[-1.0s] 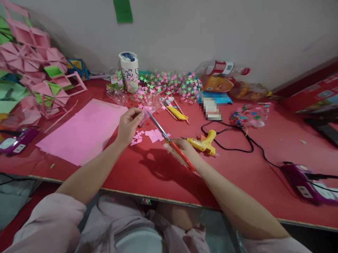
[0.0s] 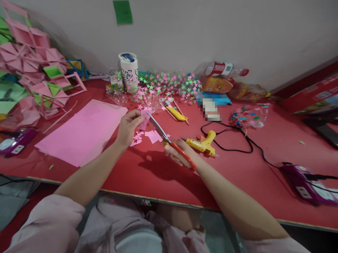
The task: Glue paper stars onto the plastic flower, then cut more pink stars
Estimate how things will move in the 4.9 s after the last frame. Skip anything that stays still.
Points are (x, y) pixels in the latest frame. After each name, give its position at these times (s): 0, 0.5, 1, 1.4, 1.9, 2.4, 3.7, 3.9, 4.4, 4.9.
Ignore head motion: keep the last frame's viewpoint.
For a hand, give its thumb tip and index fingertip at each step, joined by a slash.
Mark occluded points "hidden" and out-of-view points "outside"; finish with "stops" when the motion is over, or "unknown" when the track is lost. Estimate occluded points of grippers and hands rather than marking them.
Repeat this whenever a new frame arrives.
small pink paper piece: (145, 120) (148, 123) (149, 122) (149, 122) (142, 116) (141, 114) (137, 113) stops
left hand: (145, 116)/(141, 122) (148, 117)/(145, 126) (149, 117)/(145, 126) (149, 117)/(145, 125) (143, 112)/(139, 117) (144, 113)/(140, 116) (146, 114)/(147, 120) stops

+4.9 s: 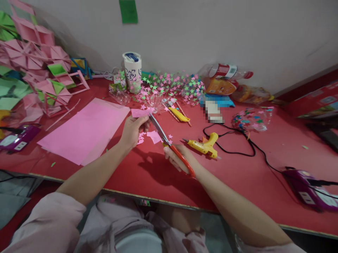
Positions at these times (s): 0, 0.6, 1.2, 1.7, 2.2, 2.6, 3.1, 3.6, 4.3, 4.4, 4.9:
small pink paper piece: (139, 113) (139, 112) (139, 112) (139, 112) (139, 112) (139, 112) (141, 115) (144, 117) stops

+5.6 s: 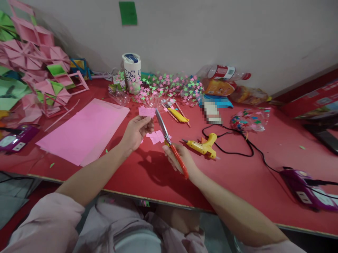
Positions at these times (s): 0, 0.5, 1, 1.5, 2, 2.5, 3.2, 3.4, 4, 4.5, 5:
small pink paper piece: (147, 112) (141, 108) (141, 107) (143, 108) (145, 107) (146, 106) (146, 106) (146, 106) (143, 107) (143, 110) (145, 112)
left hand: (152, 116)/(151, 121) (146, 113)/(145, 117) (146, 113)/(144, 118) (146, 115)/(144, 118) (147, 114)/(145, 119) (145, 114)/(143, 119) (145, 114)/(142, 119) (145, 114)/(141, 119) (144, 115)/(139, 120) (150, 116)/(146, 124) (152, 117)/(148, 125)

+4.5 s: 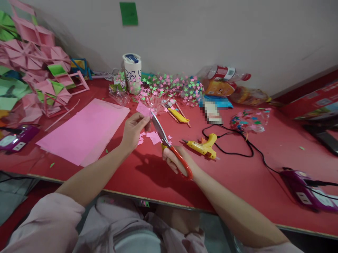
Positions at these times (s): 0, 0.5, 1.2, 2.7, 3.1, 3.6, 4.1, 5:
small pink paper piece: (144, 110) (145, 112) (145, 112) (151, 110) (153, 110) (153, 110) stops

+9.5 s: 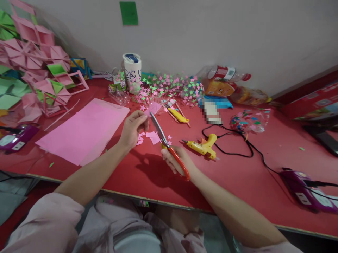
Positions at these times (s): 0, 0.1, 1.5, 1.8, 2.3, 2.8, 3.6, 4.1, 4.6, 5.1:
small pink paper piece: (154, 108) (155, 108) (154, 115) (152, 118) (152, 121) (152, 120) (152, 121) (152, 121) (157, 119) (158, 119)

